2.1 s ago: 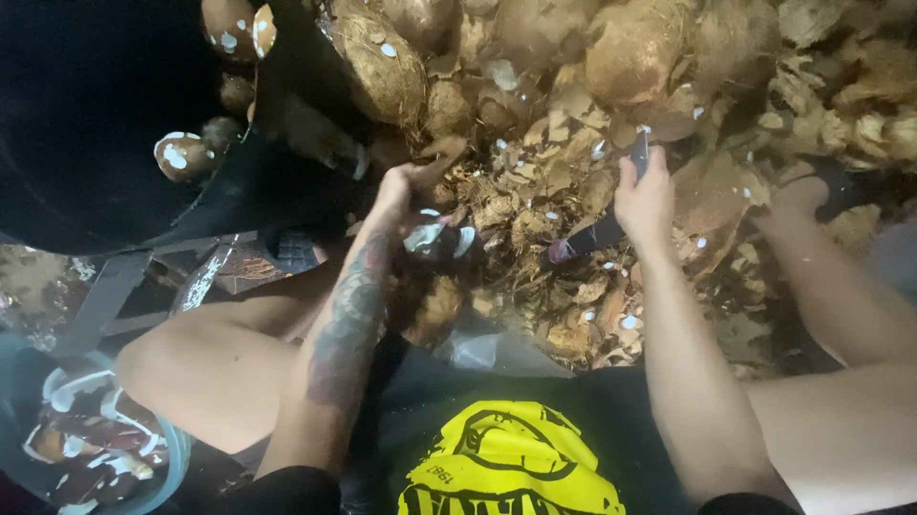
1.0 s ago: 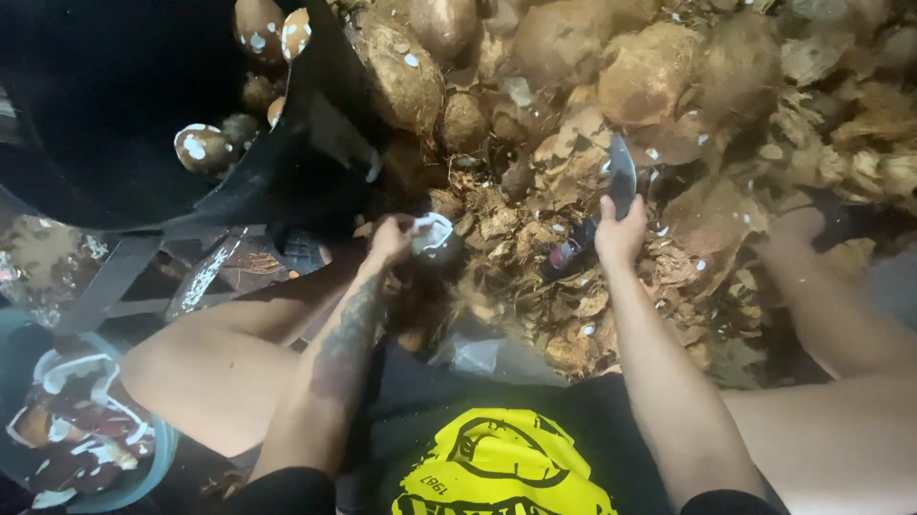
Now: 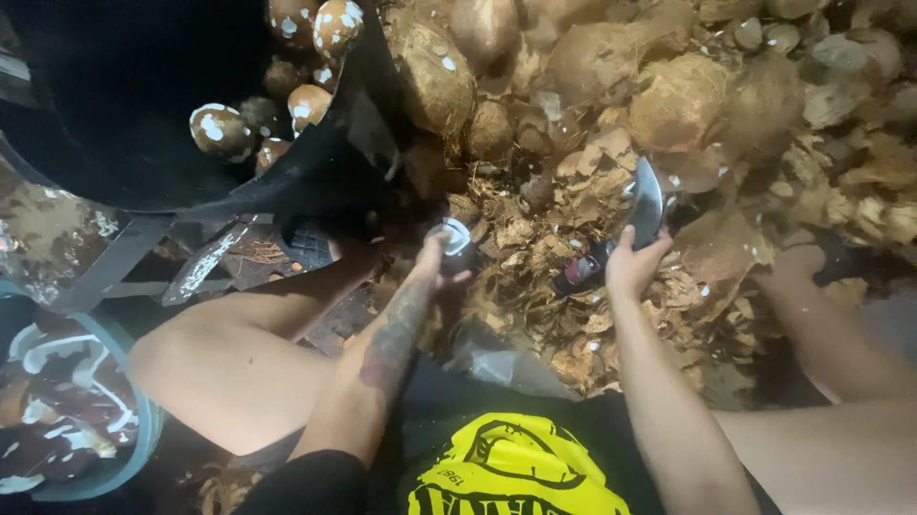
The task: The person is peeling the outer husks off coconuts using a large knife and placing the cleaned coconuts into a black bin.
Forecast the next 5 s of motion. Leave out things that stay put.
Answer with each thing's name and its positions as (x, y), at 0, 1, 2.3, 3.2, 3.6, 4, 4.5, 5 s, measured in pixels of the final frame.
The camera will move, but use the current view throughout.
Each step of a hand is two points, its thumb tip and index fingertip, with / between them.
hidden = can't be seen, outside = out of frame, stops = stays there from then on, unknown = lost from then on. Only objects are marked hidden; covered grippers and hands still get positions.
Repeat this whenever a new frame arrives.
large knife with dark handle: (638, 229) hidden (568, 257) (691, 264) outside outside outside (552, 295)
broken coconut with exposed white flesh: (453, 240) outside (221, 76) stops
whole brown coconut: (716, 250) (716, 250) (716, 250) (716, 250) (716, 250) (737, 253) (606, 246) (487, 258)
left hand: (447, 234)/(446, 244) (88, 116)/(34, 106) (197, 73)/(135, 47) (425, 122)/(409, 104) (628, 253)/(617, 217) (728, 298)/(687, 233) (579, 211)/(591, 185) (449, 219)/(457, 219)
right hand: (624, 229)/(652, 231) outside outside (632, 280)/(621, 267) (870, 290)/(870, 269) outside (883, 335)/(906, 342) (545, 350)/(542, 365)

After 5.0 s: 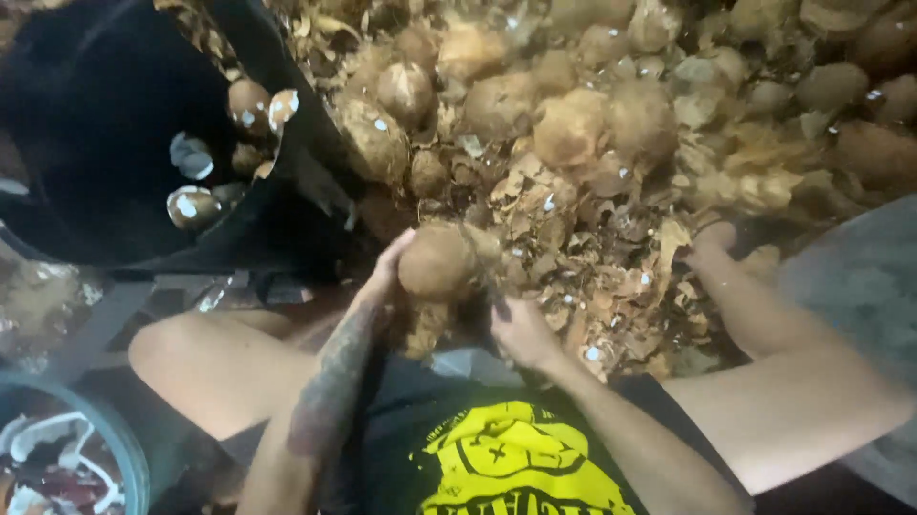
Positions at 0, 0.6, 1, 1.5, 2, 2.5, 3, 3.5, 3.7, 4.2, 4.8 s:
large knife with dark handle: (487, 275) (491, 271) (493, 265) (503, 244) (868, 121) (691, 187) (553, 373) (522, 351) (485, 281) (474, 296) (462, 285)
whole brown coconut: (437, 263) (439, 269) (433, 257) (490, 284) (497, 234) (485, 251) (419, 257) (417, 254) (419, 257) (425, 269) (420, 267)
left hand: (396, 233)/(408, 237) (424, 232)/(441, 239) (403, 227)/(430, 231) (478, 333)/(480, 286) (527, 265)/(548, 235) (477, 198)/(507, 208) (397, 233)/(423, 232) (394, 230)/(423, 231) (398, 229)/(430, 228) (415, 243)/(431, 245) (410, 242)/(422, 239)
right hand: (493, 327)/(493, 340) (500, 328)/(495, 335) (507, 327)/(504, 321) (472, 303)/(492, 284) (758, 142)/(780, 146) (625, 209)/(647, 209) (498, 357)/(501, 366) (480, 345)/(484, 333) (497, 345)/(498, 338) (491, 361)/(490, 360) (470, 359)/(474, 379)

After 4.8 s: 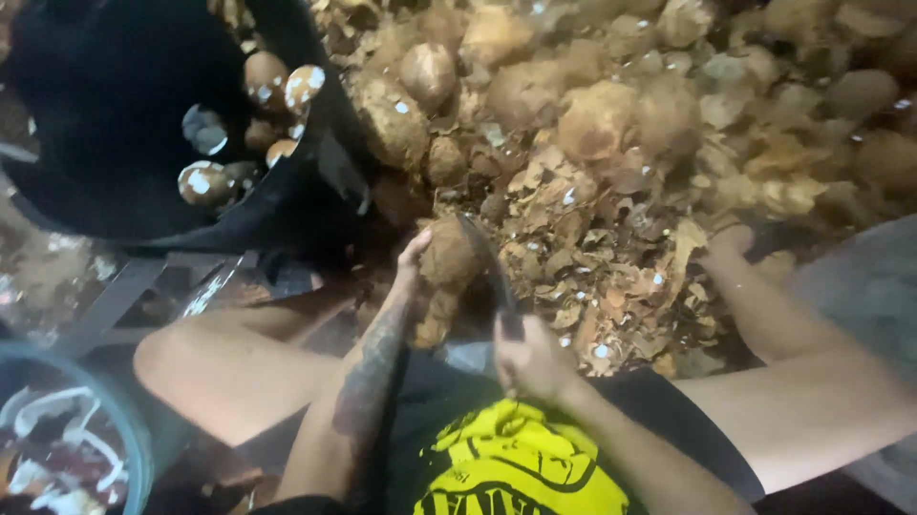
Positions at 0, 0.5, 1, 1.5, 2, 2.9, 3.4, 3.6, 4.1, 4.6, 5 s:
large knife with dark handle: (493, 275) (528, 275) (516, 314) (501, 298) (488, 278) (594, 232) (554, 225) (479, 258) (527, 335) (566, 343) (582, 272)
whole brown coconut: (450, 253) (437, 247) (434, 240) (433, 243) (433, 240) (444, 241) (437, 239) (437, 236) (438, 248) stops
left hand: (435, 227)/(445, 225) (397, 211)/(436, 211) (398, 212)/(429, 208) (407, 220)/(433, 214) (422, 242)/(417, 223) (413, 215)/(442, 212) (405, 217)/(431, 214) (411, 220)/(434, 217) (413, 221)/(439, 222) stops
right hand: (497, 349)/(500, 369) (527, 338)/(522, 329) (507, 344)/(506, 357) (509, 345)/(504, 342) (510, 342)/(508, 338) (510, 341)/(525, 288) (513, 315)/(515, 332) (506, 344)/(506, 365) (492, 341)/(481, 327) (504, 333)/(502, 326) (512, 324)/(510, 314)

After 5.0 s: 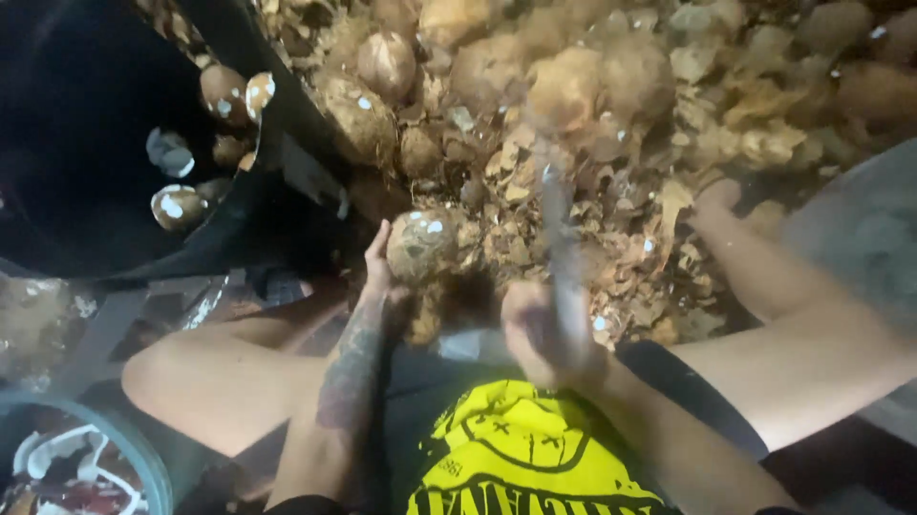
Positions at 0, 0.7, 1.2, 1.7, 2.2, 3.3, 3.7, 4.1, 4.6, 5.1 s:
large knife with dark handle: (559, 250) (451, 274) (460, 264) (464, 265) (647, 363) (493, 302) (480, 266) (588, 244) (511, 272) (502, 261)
whole brown coconut: (421, 246) (402, 226) (418, 230) (420, 229) (425, 243) (439, 239) (420, 232) (428, 237) stops
left hand: (387, 224)/(420, 224) (380, 216)/(402, 186) (411, 222)/(398, 202) (409, 218)/(415, 208) (398, 223)/(420, 221) (415, 219)/(422, 196) (390, 211)/(418, 210) (394, 213)/(424, 211) (402, 220)/(420, 215) (391, 210)/(424, 211)
right hand: (496, 313)/(494, 304) (483, 343)/(489, 320) (493, 325)/(490, 315) (492, 324)/(498, 321) (505, 336)/(505, 340) (478, 348)/(488, 352) (499, 339)/(503, 315) (568, 325)/(549, 320) (511, 325)/(513, 326) (512, 321)/(510, 317)

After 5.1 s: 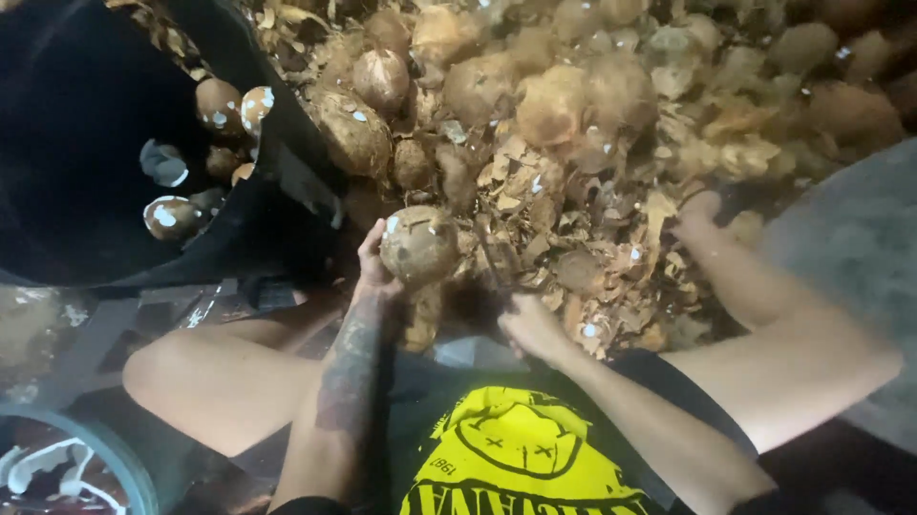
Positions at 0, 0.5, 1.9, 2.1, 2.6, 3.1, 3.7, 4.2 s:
large knife with dark handle: (494, 267) (494, 286) (687, 357) (488, 296) (454, 266) (593, 335) (675, 249) (568, 204)
whole brown coconut: (418, 245) (431, 260) (417, 235) (421, 244) (411, 230) (412, 237) (424, 233) (432, 242)
left hand: (388, 213)/(420, 215) (413, 225)/(430, 233) (394, 206)/(413, 214) (396, 212)/(416, 220) (387, 210)/(408, 212) (386, 216)/(406, 219) (399, 209)/(421, 213) (405, 217)/(428, 219)
right hand: (503, 326)/(501, 323) (497, 337)/(499, 339) (509, 345)/(503, 334) (484, 338)/(491, 331) (473, 325)/(474, 323) (478, 332)/(477, 308) (512, 311)/(514, 311) (516, 316)/(510, 310)

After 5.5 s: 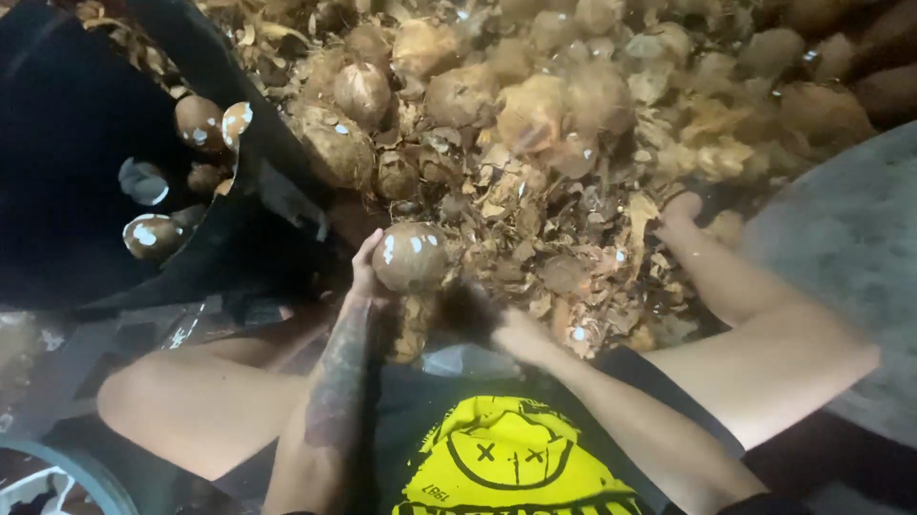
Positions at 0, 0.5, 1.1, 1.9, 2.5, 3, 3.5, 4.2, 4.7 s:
large knife with dark handle: (479, 303) (468, 298) (504, 306) (545, 250) (618, 364) (520, 334) (543, 221) (478, 317) (665, 352)
right hand: (499, 351)/(497, 348) (495, 351)/(488, 333) (497, 343)/(497, 349) (554, 277)/(525, 276) (493, 358)/(526, 355) (480, 353)/(477, 349) (510, 295)/(498, 293) (467, 347)/(465, 344) (485, 344)/(497, 357)

